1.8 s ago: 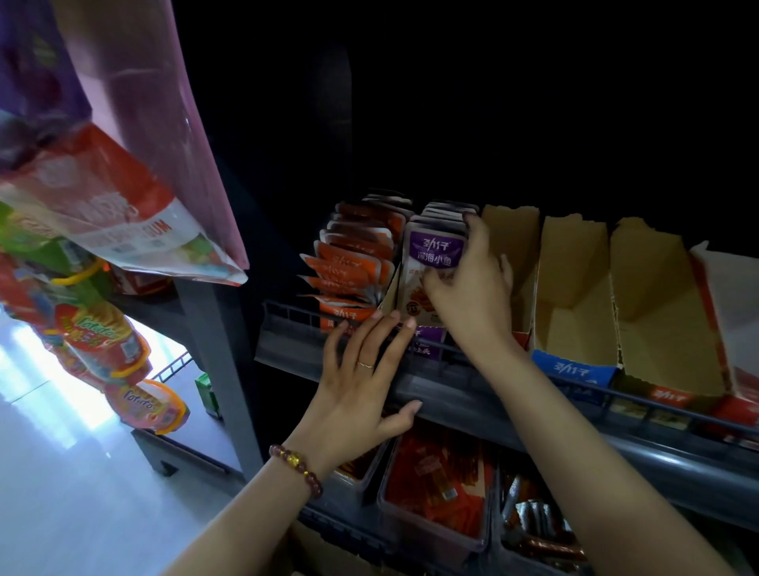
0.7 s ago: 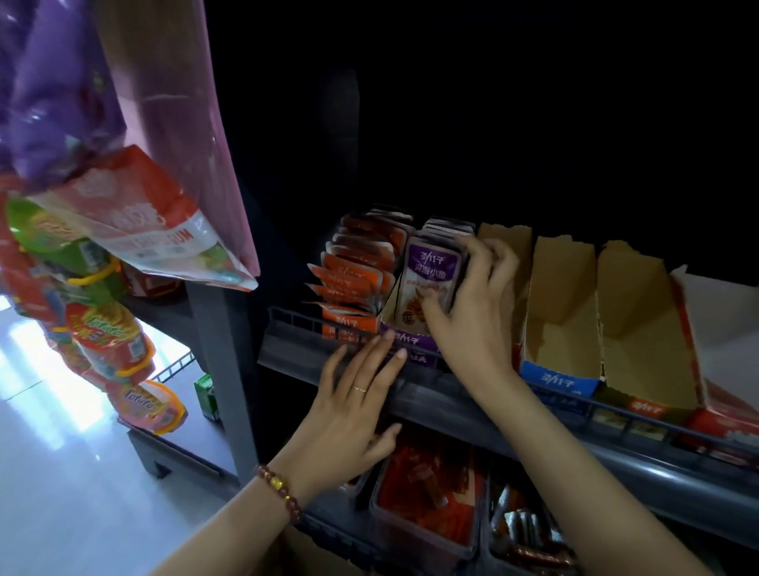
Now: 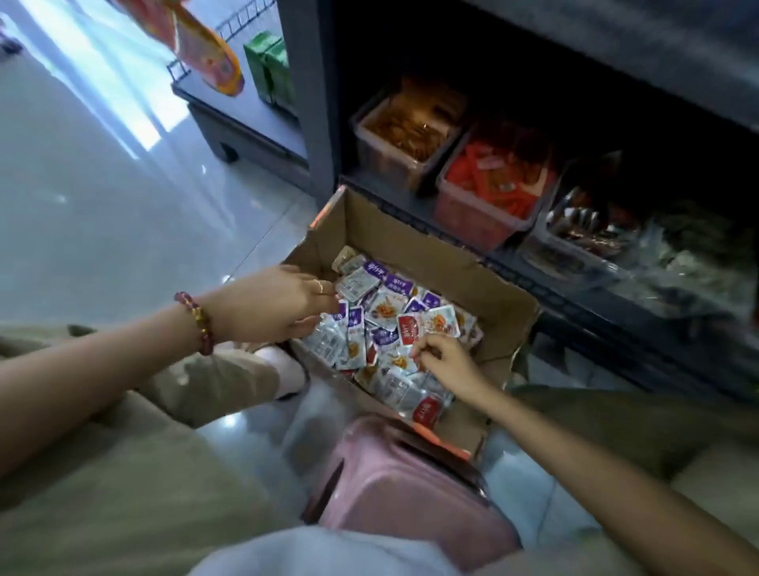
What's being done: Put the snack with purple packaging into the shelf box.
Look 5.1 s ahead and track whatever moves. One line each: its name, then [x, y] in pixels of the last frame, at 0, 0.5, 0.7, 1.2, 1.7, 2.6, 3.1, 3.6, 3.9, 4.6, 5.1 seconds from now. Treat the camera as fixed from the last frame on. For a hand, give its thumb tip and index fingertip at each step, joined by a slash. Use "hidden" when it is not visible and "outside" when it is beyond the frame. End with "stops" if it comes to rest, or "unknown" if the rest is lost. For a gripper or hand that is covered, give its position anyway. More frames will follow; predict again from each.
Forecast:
purple and white snack packet: [353, 336] [344, 335] [351, 328] [265, 234] [225, 234] [279, 165] outside outside hidden hidden hidden
purple and white snack packet: [328, 335] [328, 335] [328, 335] [328, 335] [321, 331] [368, 219] [454, 31] outside outside outside outside
left hand: [314, 324]/[320, 316] [268, 327]/[280, 325] [292, 328]/[305, 322] [274, 257]/[263, 242] [222, 265]/[229, 243] [315, 211]/[316, 183] [454, 16]/[471, 29] outside outside outside outside
right hand: [426, 356]/[410, 358] [355, 354]/[353, 360] [370, 340]/[361, 342] [326, 309]/[303, 306] [335, 356]/[323, 351] [370, 233]/[358, 221] [377, 133]/outside outside outside outside outside

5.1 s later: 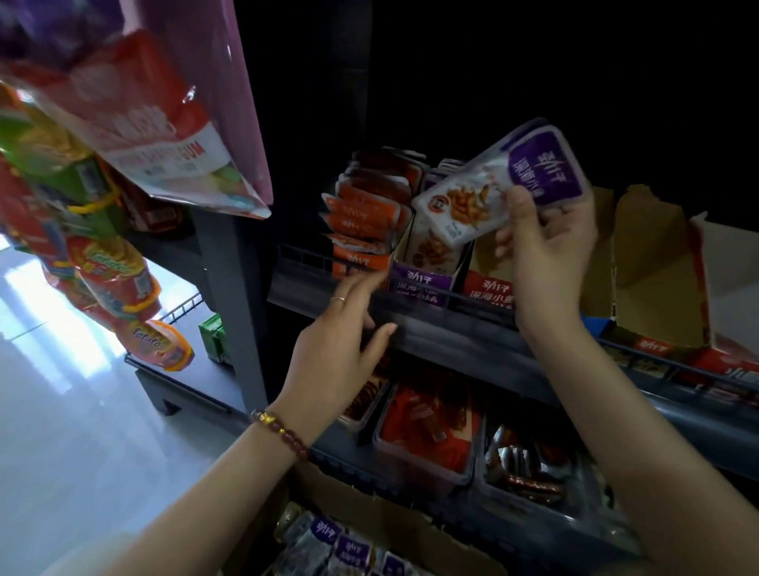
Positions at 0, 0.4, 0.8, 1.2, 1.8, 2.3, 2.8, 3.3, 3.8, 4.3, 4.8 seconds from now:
purple and white snack packet: [499, 186] [459, 220] [434, 236] [430, 237] [441, 227] stops
left hand: [396, 321]/[387, 265] [418, 324]/[415, 259] [412, 320]/[417, 258] [406, 331]/[416, 263] [404, 328]/[415, 264] [400, 315]/[418, 264] [402, 403]/[393, 395] outside outside outside outside
right hand: [517, 189]/[537, 171] [465, 205]/[482, 195] [451, 226]/[477, 181] [459, 228]/[458, 197] [434, 252]/[424, 217] [444, 247]/[425, 212] [421, 302]/[391, 313] outside outside outside outside

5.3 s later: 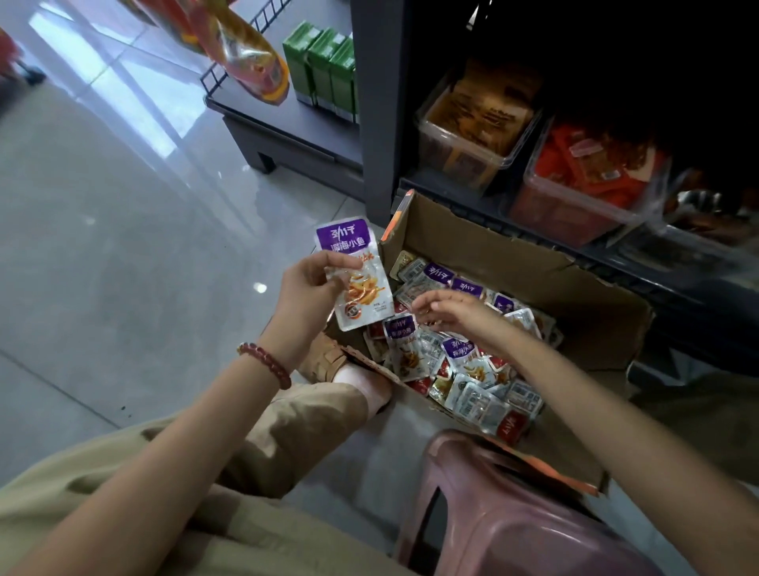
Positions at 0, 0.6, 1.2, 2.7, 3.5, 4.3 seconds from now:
purple and white snack packet: [355, 273] [338, 295] [501, 235] hidden hidden hidden
purple and white snack packet: [406, 347] [415, 348] [621, 180] hidden hidden hidden
left hand: [347, 272]/[357, 265] [323, 292]/[344, 280] [540, 186]/[534, 188] outside outside outside
right hand: [430, 310]/[412, 312] [428, 350]/[425, 352] [639, 232]/[591, 217] outside unknown

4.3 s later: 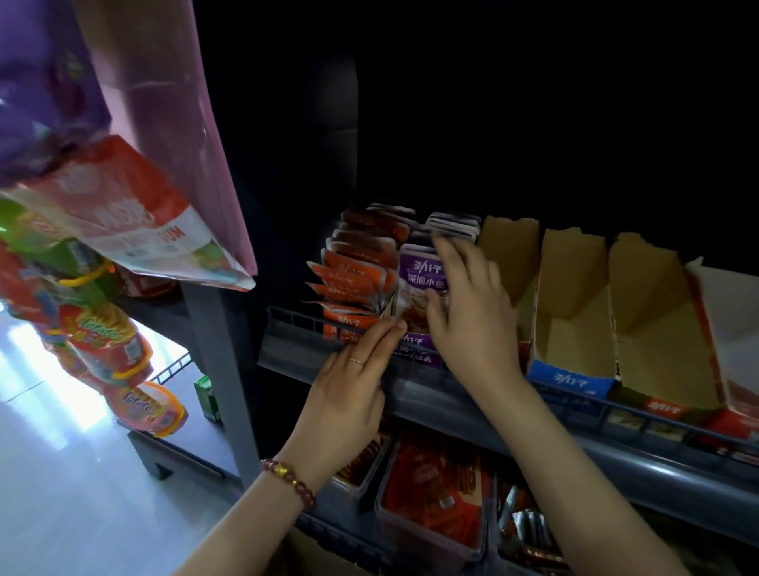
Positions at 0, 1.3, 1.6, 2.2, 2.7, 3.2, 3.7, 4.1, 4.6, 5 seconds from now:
left hand: [373, 386]/[404, 322] [377, 388]/[399, 323] [379, 389]/[401, 320] [380, 389]/[403, 321] [381, 388]/[404, 320] [379, 387]/[400, 321] [376, 383]/[399, 318] [356, 492]/[374, 477] outside outside
right hand: [431, 289]/[437, 233] [417, 298]/[437, 240] [422, 314]/[431, 271] [426, 291]/[459, 245] [440, 290]/[475, 248] [421, 295]/[439, 241] [424, 291]/[444, 239] [446, 399]/[423, 382] outside outside

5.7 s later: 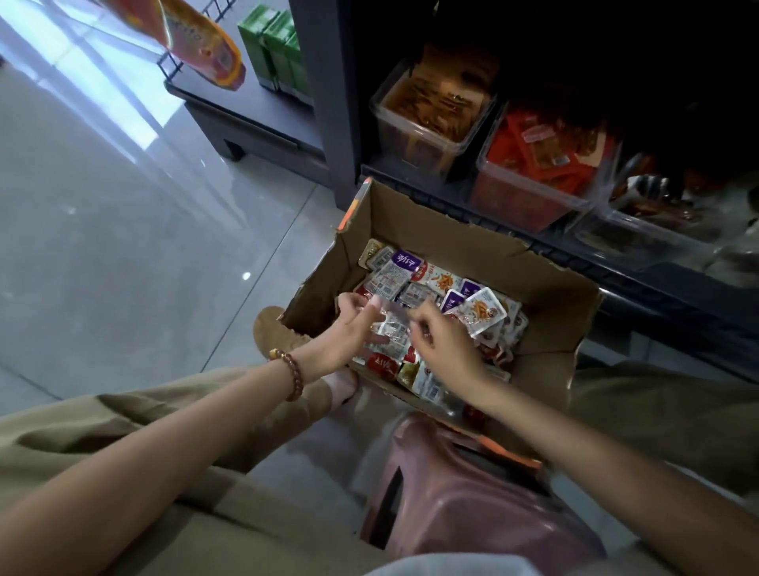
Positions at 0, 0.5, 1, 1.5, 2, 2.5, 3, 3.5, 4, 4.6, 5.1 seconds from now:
purple and white snack packet: [393, 311] [379, 316] [376, 313] [365, 310] [353, 307] [444, 231] hidden hidden hidden hidden hidden
purple and white snack packet: hidden [433, 345] [420, 361] [414, 369] [424, 328] [487, 275] [584, 163] hidden hidden outside outside
left hand: [382, 296]/[375, 305] [374, 311]/[369, 282] [371, 307]/[375, 285] [364, 302]/[367, 279] [351, 298]/[349, 265] [465, 232]/[476, 261] [559, 159]/outside unknown
right hand: [408, 324]/[408, 327] [435, 360]/[430, 351] [413, 376]/[411, 367] [408, 391]/[405, 379] [423, 326]/[420, 330] [503, 268]/[496, 257] [584, 173]/[653, 94] unknown

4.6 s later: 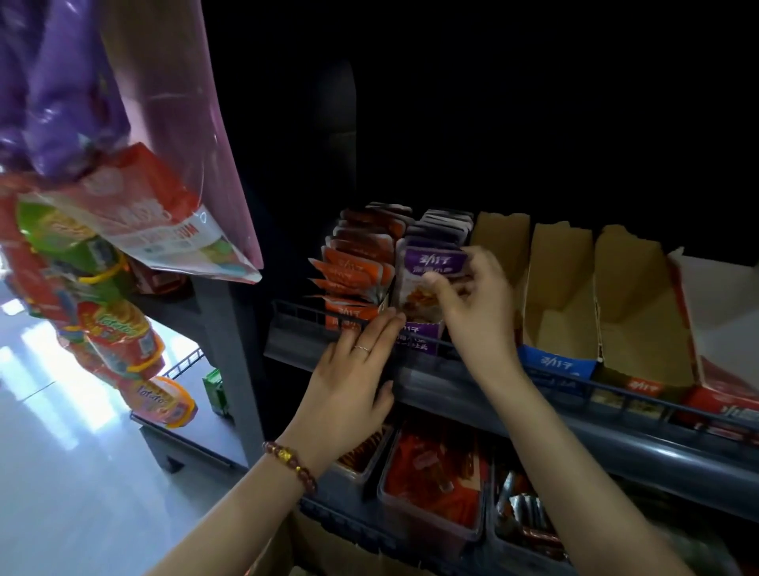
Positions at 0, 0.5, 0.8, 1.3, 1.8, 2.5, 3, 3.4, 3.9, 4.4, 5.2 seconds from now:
purple and white snack packet: [428, 283] [419, 274] [415, 277] [420, 282] [418, 297] stops
left hand: [389, 387]/[401, 314] [391, 386]/[401, 313] [393, 381]/[403, 312] [391, 385]/[402, 309] [350, 530]/[328, 544] outside outside outside outside outside outside/[271, 547]
right hand: [427, 269]/[437, 254] [417, 271]/[435, 227] [410, 278]/[432, 223] [416, 283]/[455, 225] [371, 489]/[359, 500] outside outside outside outside outside outside

